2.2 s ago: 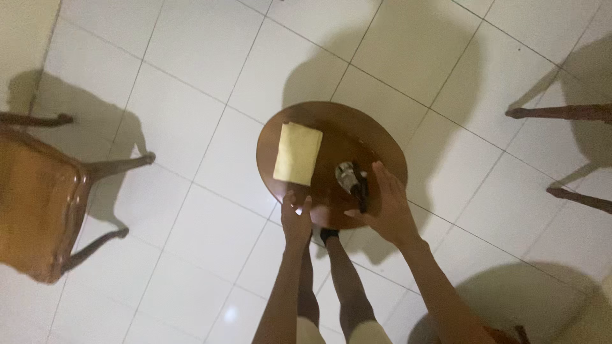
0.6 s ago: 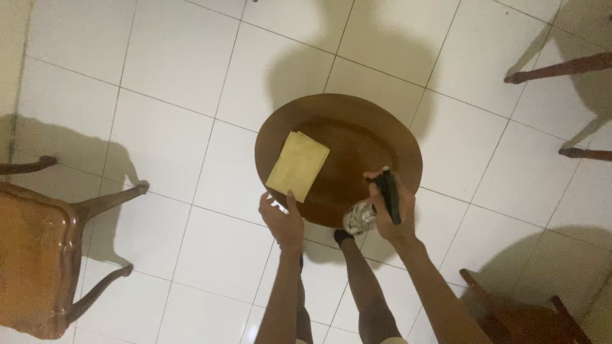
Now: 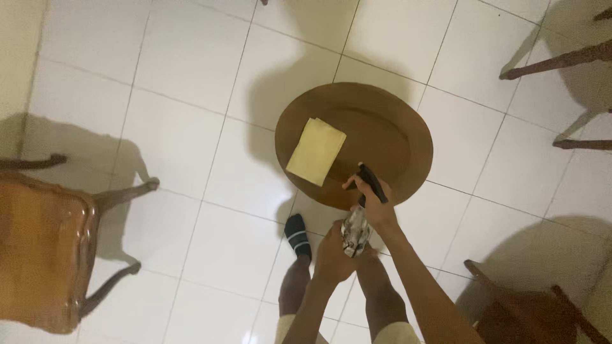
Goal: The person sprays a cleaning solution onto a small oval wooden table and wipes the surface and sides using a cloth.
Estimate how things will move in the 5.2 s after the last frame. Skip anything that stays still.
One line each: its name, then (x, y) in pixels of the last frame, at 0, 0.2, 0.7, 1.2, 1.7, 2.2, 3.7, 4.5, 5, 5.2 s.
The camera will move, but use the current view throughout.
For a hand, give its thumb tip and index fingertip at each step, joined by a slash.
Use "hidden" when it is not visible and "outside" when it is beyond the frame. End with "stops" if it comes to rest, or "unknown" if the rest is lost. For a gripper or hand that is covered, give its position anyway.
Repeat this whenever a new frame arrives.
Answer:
clear spray bottle with black trigger: (359, 219) (361, 230) (353, 243) (342, 243) (335, 245) (338, 244) (333, 240) (348, 233) (354, 242) (349, 255)
left hand: (379, 254)/(352, 225) (379, 257)/(352, 242) (372, 267)/(352, 249) (370, 255)/(348, 253) (364, 254)/(342, 250) (367, 254)/(344, 254) (364, 245)/(350, 246) (376, 244)/(351, 238) (381, 252)/(359, 248) (376, 264)/(358, 260)
right hand: (360, 178)/(354, 167) (357, 185)/(346, 192) (345, 186)/(340, 197) (321, 180)/(319, 188) (303, 190)/(308, 203) (306, 193)/(310, 207) (304, 192)/(305, 201) (326, 176)/(325, 183) (331, 183)/(330, 192) (326, 197)/(325, 207)

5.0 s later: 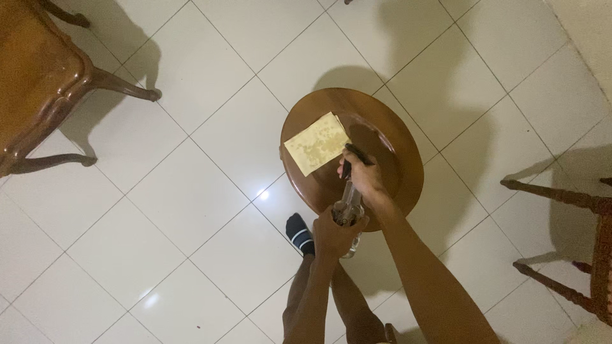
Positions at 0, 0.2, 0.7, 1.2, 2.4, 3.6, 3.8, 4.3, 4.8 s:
clear spray bottle with black trigger: (349, 199) (340, 208) (332, 216) (344, 221) (481, 195) outside outside outside outside
left hand: (366, 219)/(348, 213) (359, 226)/(342, 222) (353, 235)/(335, 231) (363, 238)/(343, 230) (443, 220)/(411, 192) (571, 165)/(534, 124) (576, 146)/(534, 106) (580, 115)/(541, 76) (603, 34)/(527, 11)
right hand: (345, 150)/(341, 159) (336, 160)/(331, 170) (329, 164)/(326, 174) (343, 164)/(339, 174) (401, 207)/(410, 179) (547, 156)/(551, 129) (557, 134)/(563, 104) (566, 102)/(575, 70) (584, 8)/outside

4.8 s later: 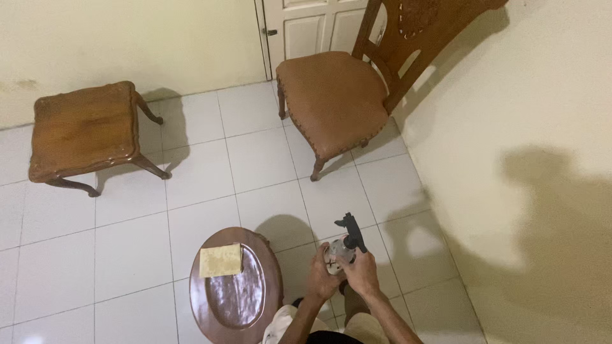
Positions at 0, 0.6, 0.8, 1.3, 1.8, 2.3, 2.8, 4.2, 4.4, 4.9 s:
yellow folded cloth: (221, 260) (221, 260) (221, 260) (221, 260) (221, 260) (221, 260) (221, 260) (234, 241) (233, 242) (236, 237)
clear spray bottle with black trigger: (342, 249) (357, 160) (354, 132) (338, 84) (328, 78) (333, 87) (333, 87) hidden hidden hidden
left hand: (348, 272)/(326, 243) (352, 214)/(333, 207) (349, 203)/(334, 198) (338, 194)/(325, 193) (335, 177)/(322, 180) (333, 179)/(321, 183) (310, 232)/(297, 236) (268, 290)/(243, 301) stops
right hand: (333, 256)/(345, 239) (353, 186)/(361, 176) (349, 162)/(356, 153) (340, 114)/(345, 104) (327, 110)/(338, 99) (340, 146)/(356, 135) (313, 208)/(315, 205) (249, 240)/(252, 224) (246, 240)/(250, 227) (247, 234)/(246, 228)

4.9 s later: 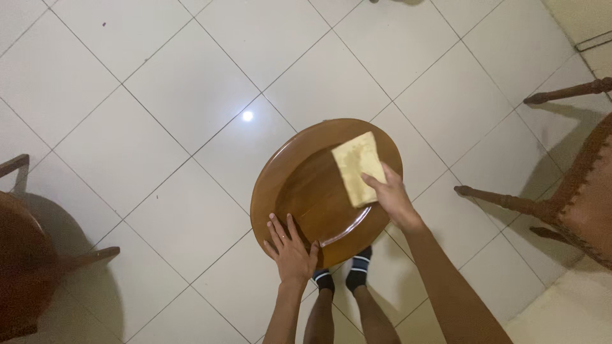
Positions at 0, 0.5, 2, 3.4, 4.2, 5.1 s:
yellow folded cloth: (360, 169) (362, 179) (353, 181) (381, 155) (382, 157) (356, 187)
left hand: (316, 242)/(286, 215) (316, 240)/(281, 220) (315, 231)/(285, 218) (314, 228)/(285, 214) stops
right hand: (365, 175)/(368, 164) (355, 215)/(364, 185) (356, 201)/(348, 174) (386, 174)/(381, 148) (383, 177)/(379, 149) (361, 189)/(373, 170)

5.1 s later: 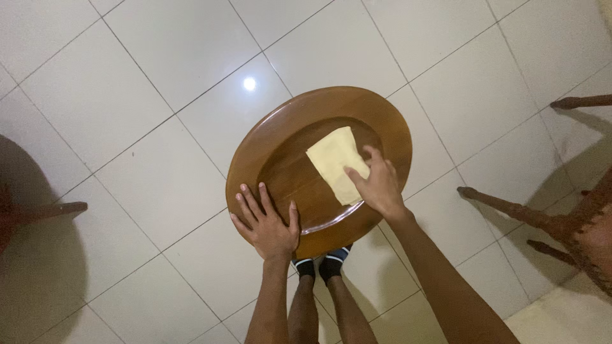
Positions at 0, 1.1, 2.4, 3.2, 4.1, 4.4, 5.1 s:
yellow folded cloth: (338, 164) (341, 233) (325, 184) (304, 215) (307, 199) (306, 202) (314, 150)
left hand: (291, 204)/(259, 185) (317, 225)/(315, 216) (331, 199)/(325, 186) (302, 191)/(311, 194) (309, 206)/(316, 182) (314, 207)/(319, 183) (320, 159)/(326, 136)
right hand: (347, 168)/(365, 148) (358, 227)/(360, 212) (344, 188)/(361, 185) (325, 249)/(319, 239) (336, 207)/(331, 187) (348, 200)/(327, 189) (402, 162)/(390, 163)

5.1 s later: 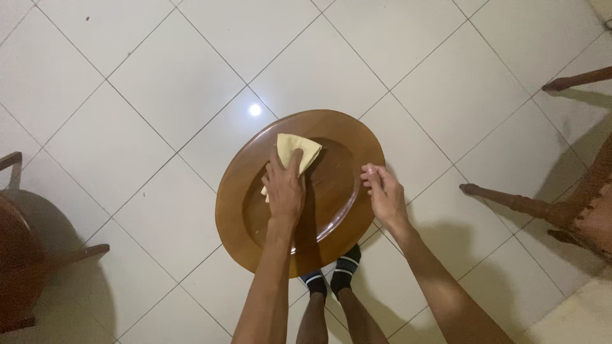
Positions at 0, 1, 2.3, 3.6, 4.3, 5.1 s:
yellow folded cloth: (291, 163) (305, 174) (281, 189) (277, 156) (229, 212) (227, 214)
left hand: (298, 171)/(300, 150) (291, 187)/(313, 160) (277, 201)/(279, 173) (282, 169)/(268, 142) (244, 222)/(224, 205) (242, 208)/(216, 206)
right hand: (371, 167)/(363, 169) (359, 158)/(366, 148) (355, 163)/(369, 148) (355, 166)/(374, 146) (354, 157)/(373, 136) (334, 159)/(342, 141)

